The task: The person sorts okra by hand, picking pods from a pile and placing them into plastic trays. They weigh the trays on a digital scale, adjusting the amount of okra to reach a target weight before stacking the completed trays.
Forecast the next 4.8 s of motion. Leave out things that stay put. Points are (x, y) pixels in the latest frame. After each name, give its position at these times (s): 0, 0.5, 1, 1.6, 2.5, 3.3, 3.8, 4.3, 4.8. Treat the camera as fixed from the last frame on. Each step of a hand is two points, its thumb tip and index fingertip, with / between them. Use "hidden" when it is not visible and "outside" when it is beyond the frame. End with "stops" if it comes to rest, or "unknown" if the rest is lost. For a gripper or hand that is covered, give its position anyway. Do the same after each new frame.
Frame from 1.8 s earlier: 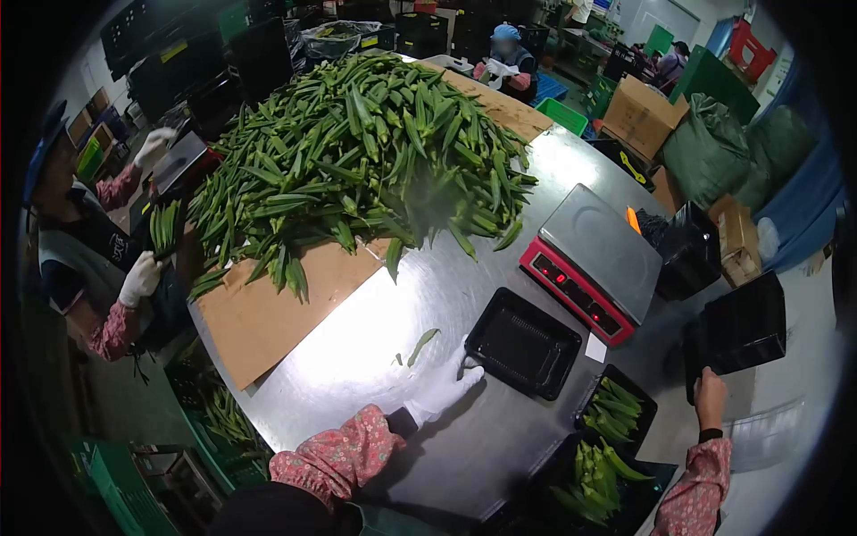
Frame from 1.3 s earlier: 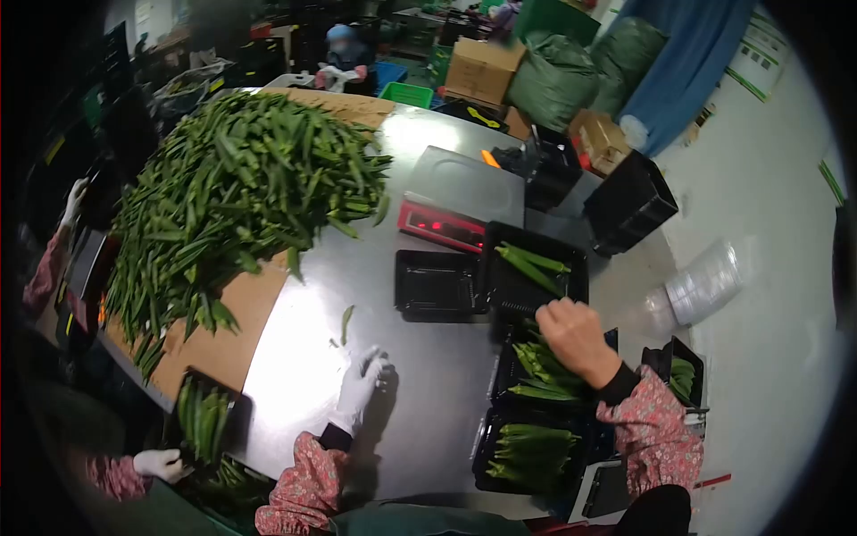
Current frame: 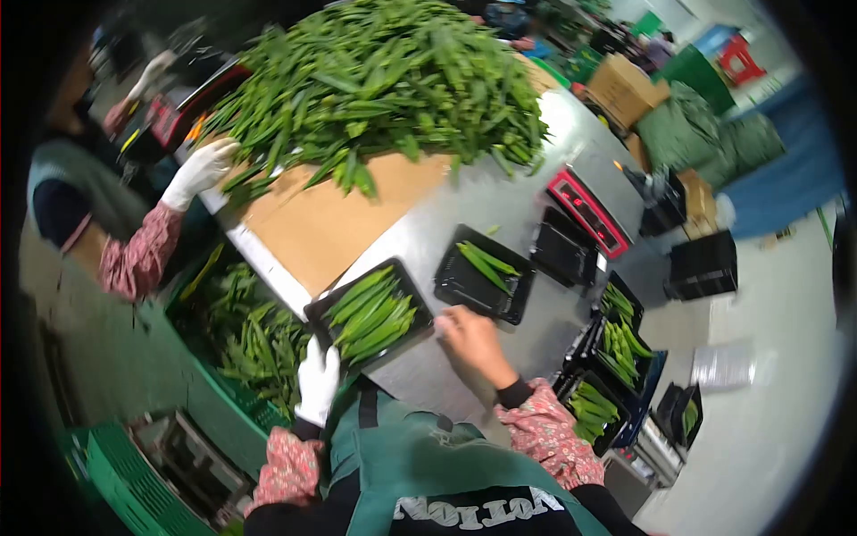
black plastic tray with okra: (370, 316) (494, 320) (654, 297) (670, 292) (625, 309) stops
green okra pod: hidden hidden hidden hidden hidden hidden (434, 86) (401, 202) (371, 270)
green okra pod: hidden hidden hidden hidden hidden hidden hidden (396, 216) (359, 286)
left hand: (332, 349)/(322, 333) (414, 359)/(402, 320) (409, 352)/(410, 332) (409, 353)/(419, 335) (412, 352)/(420, 335) (410, 364)/(415, 346) (410, 361)/(415, 350) (383, 275)/(370, 250) (354, 270)/(366, 253)
right hand: (440, 320)/(448, 312) (547, 331)/(552, 330) (675, 321)/(679, 324) (685, 318)/(686, 320) (657, 295)/(660, 295) (437, 52)/(450, 34) (431, 100)/(442, 76) (408, 228)/(416, 185) (388, 288)/(387, 249)

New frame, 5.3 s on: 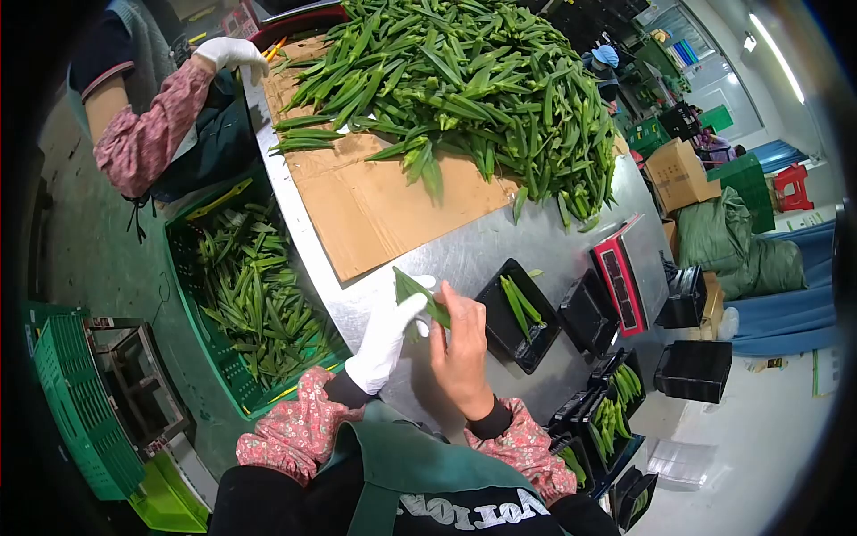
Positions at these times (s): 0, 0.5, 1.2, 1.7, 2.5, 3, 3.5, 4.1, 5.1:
green okra pod: (423, 297) (428, 306) (415, 295) (405, 288) (423, 296) (407, 298) (405, 266) (400, 260) (348, 260)
green okra pod: (403, 306) (394, 304) (256, 303) hidden hidden hidden hidden hidden hidden
green okra pod: hidden hidden hidden hidden hidden hidden hidden (460, 123) (369, 250)
left hand: (421, 298)/(423, 279) (415, 301)/(422, 284) (224, 280)/(263, 262) (380, 283)/(393, 254) (414, 297)/(430, 278) (397, 296)/(411, 282) (405, 268)/(414, 258) (409, 251)/(406, 265) (341, 231)/(366, 220)
right hand: (441, 323)/(447, 283) (451, 339)/(444, 324) (405, 335)/(405, 312) (418, 317)/(411, 305) (426, 323)/(443, 308) (407, 328)/(420, 312) (481, 240)/(483, 236) (457, 132)/(466, 118) (417, 145)/(435, 151)

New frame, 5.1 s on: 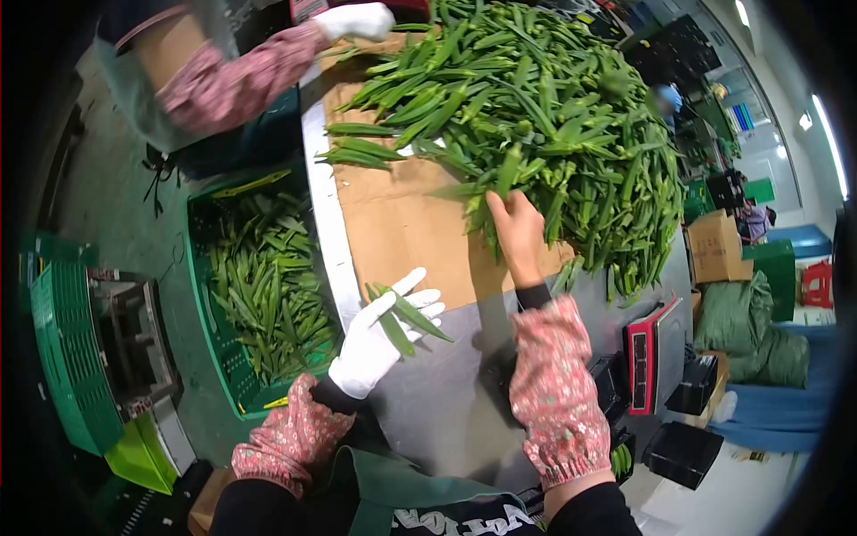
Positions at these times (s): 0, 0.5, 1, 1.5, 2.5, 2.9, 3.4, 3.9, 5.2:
green okra pod: (390, 323) (396, 338) (407, 349) (420, 388) (382, 437) (427, 450) hidden hidden hidden
green okra pod: (415, 316) (409, 339) (417, 347) (431, 385) hidden hidden hidden hidden hidden
green okra pod: (508, 174) (417, 328) (424, 343) (440, 376) (400, 431) (446, 444) hidden hidden hidden
pair of okra pods: hidden (494, 225) (478, 298) (466, 361) (422, 416) (464, 429) (557, 403) (558, 391) hidden
green okra pod: hidden hidden (460, 238) (460, 238) (460, 238) (460, 238) (460, 238) (460, 238) (457, 302)
left hand: (389, 292)/(417, 277) (409, 317)/(425, 310) (420, 327)/(434, 317) (445, 376)/(456, 357) (398, 420)/(411, 395) (446, 433)/(459, 411) (555, 422)/(569, 414) (471, 418)/(485, 415) (466, 277)/(482, 279)
right hand: (489, 196)/(505, 205) (491, 246)/(506, 245) (495, 311)/(486, 319) (471, 393)/(464, 382) (454, 454)/(436, 442) (495, 461)/(471, 461) (573, 423)/(566, 416) (578, 426)/(574, 419) (575, 291)/(568, 285)

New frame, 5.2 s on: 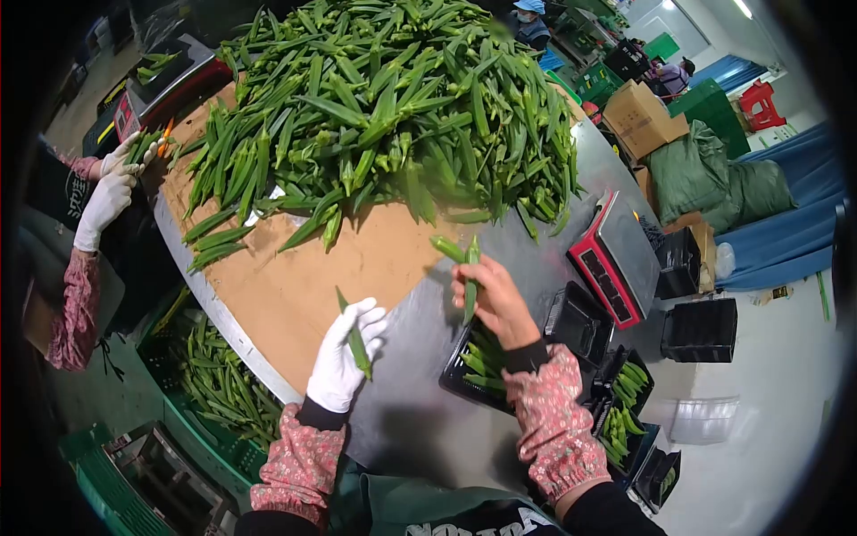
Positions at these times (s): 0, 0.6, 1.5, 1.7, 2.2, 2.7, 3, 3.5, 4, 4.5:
green okra pod: (355, 335) (443, 396) hidden hidden hidden hidden hidden hidden hidden hidden
green okra pod: (450, 251) (461, 393) hidden hidden hidden hidden hidden hidden hidden hidden
green okra pod: (471, 279) (473, 418) (546, 401) (462, 428) hidden hidden hidden hidden hidden hidden
green okra pod: hidden hidden hidden hidden hidden (498, 213) (468, 169) (435, 208) (522, 227) (401, 291)
left hand: (346, 312)/(367, 302) (422, 386)/(453, 378) (473, 441)/(481, 421) (460, 446)/(457, 418) (226, 403)/(203, 382) (345, 345)/(319, 318) (348, 380)/(328, 346) (415, 254)/(421, 253) (453, 175)/(435, 196) (411, 306)/(417, 294)
right hand: (464, 266)/(456, 262) (480, 389)/(452, 377) (546, 385)/(536, 370) (472, 431)/(453, 413) (505, 274)/(497, 272) (490, 222)/(496, 216) (461, 173)/(468, 167) (434, 215)/(444, 206) (521, 228)/(515, 220) (465, 169)/(477, 165)

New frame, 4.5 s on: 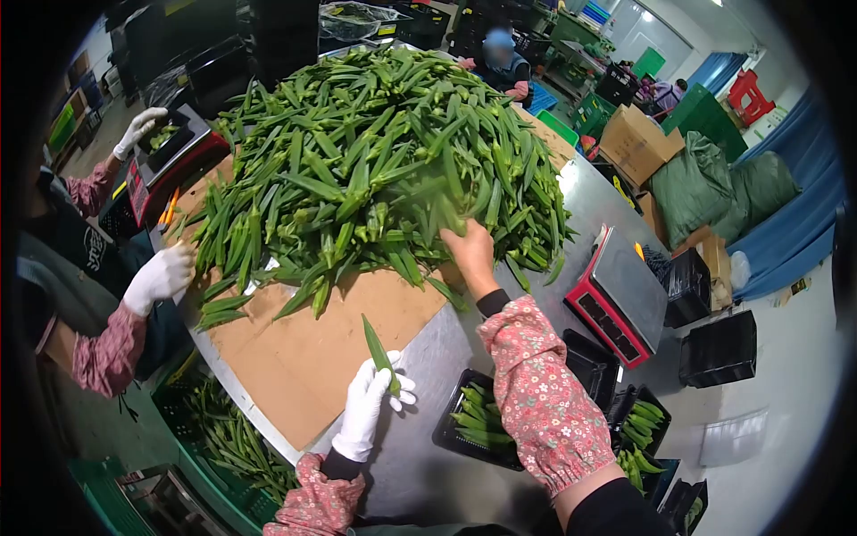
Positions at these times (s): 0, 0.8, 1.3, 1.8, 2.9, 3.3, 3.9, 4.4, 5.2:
black plastic tray with okra: (479, 419) (479, 419) (479, 419) (479, 419) (530, 421) (657, 308) (650, 297) stops
green okra pod: (380, 355) (419, 464) (417, 485) (508, 431) hidden hidden hidden hidden hidden
green okra pod: (453, 218) (523, 408) (500, 436) hidden hidden hidden hidden hidden hidden
left hand: (388, 369)/(398, 358) (419, 488)/(432, 466) (421, 506)/(427, 487) (489, 441)/(504, 424) (428, 469)/(432, 447) (434, 466)/(431, 440) (442, 459)/(441, 435) (438, 463)/(440, 442) (433, 464)/(438, 442)
right hand: (443, 231)/(456, 225) (518, 421)/(530, 411) (497, 451)/(507, 432) (600, 457)/(584, 451) (570, 449)/(563, 448) (672, 340)/(672, 347) (530, 254)/(541, 248) (515, 278)/(526, 277) (616, 280)/(612, 282)

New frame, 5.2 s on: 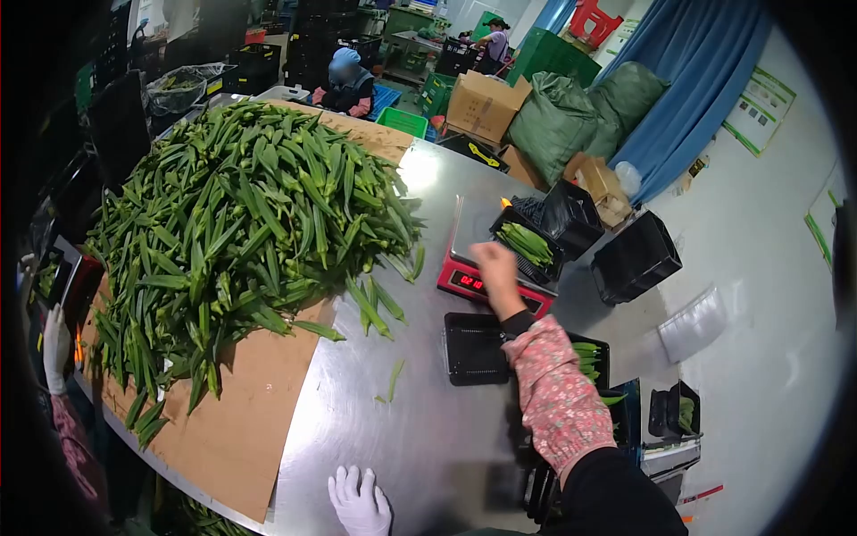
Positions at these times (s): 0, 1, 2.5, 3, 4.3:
black plastic tray with okra: (528, 245) (528, 245) (584, 362) (583, 359) (605, 380)
empty black plastic tray: (477, 348) (477, 348) (477, 348) (477, 348) (453, 471)
left hand: (374, 491)/(366, 470) (378, 491)/(371, 474) (377, 491)/(374, 479) (379, 492)/(376, 480) (419, 502)/(389, 480)
right hand: (475, 247)/(474, 250) (367, 358)/(373, 363) (618, 367)/(621, 366) (617, 367)/(620, 364) (453, 505)/(454, 496)

